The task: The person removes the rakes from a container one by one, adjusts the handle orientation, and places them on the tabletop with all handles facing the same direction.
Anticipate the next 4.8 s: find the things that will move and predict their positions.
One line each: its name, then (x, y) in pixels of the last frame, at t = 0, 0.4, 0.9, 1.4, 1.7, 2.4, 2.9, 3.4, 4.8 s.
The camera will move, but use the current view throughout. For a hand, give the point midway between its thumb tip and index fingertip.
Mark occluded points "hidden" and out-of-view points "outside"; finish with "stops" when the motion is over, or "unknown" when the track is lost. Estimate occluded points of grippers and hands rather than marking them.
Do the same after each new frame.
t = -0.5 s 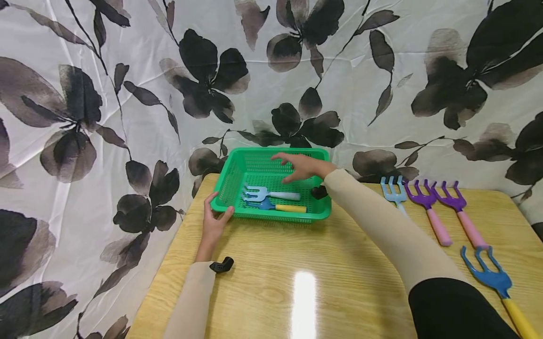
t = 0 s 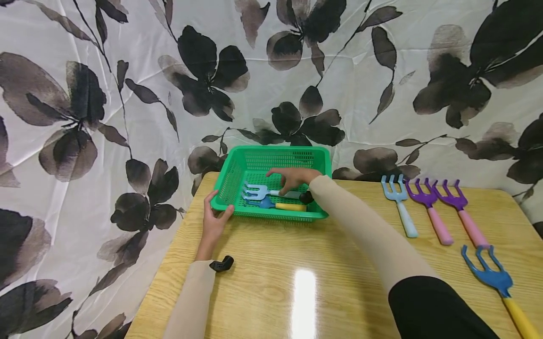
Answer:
light blue toy rake: (271, 192) (272, 193) (272, 194) (270, 186) (277, 177) (329, 167) (380, 175) (429, 213) (468, 287)
right hand: (278, 185) (283, 196) (283, 196) (281, 188) (290, 180) (343, 170) (395, 181) (440, 219) (480, 296)

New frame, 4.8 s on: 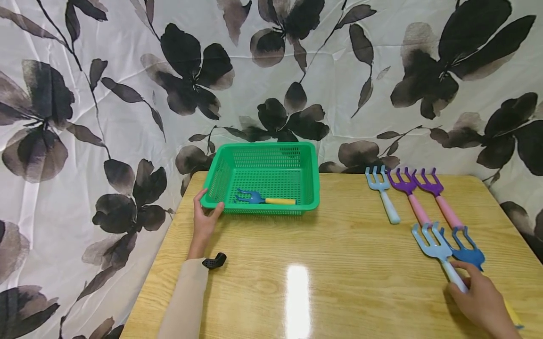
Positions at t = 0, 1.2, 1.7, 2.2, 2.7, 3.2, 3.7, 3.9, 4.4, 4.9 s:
right hand: (457, 272) (456, 256) (430, 207) (384, 178) (335, 166) (300, 165) (279, 170) (273, 179) (270, 196) (275, 202)

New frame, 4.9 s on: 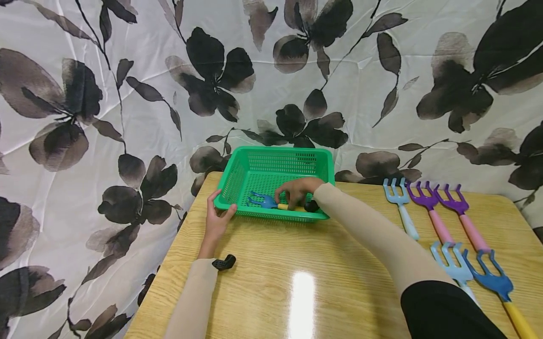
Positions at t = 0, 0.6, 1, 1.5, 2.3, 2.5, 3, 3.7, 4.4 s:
blue toy rake with yellow handle: (278, 205) (279, 206) (280, 193) (295, 177) (348, 168) (366, 174) (408, 202) (431, 261) (430, 286)
right hand: (289, 208) (290, 208) (290, 196) (307, 182) (360, 174) (378, 181) (419, 211) (441, 270) (437, 297)

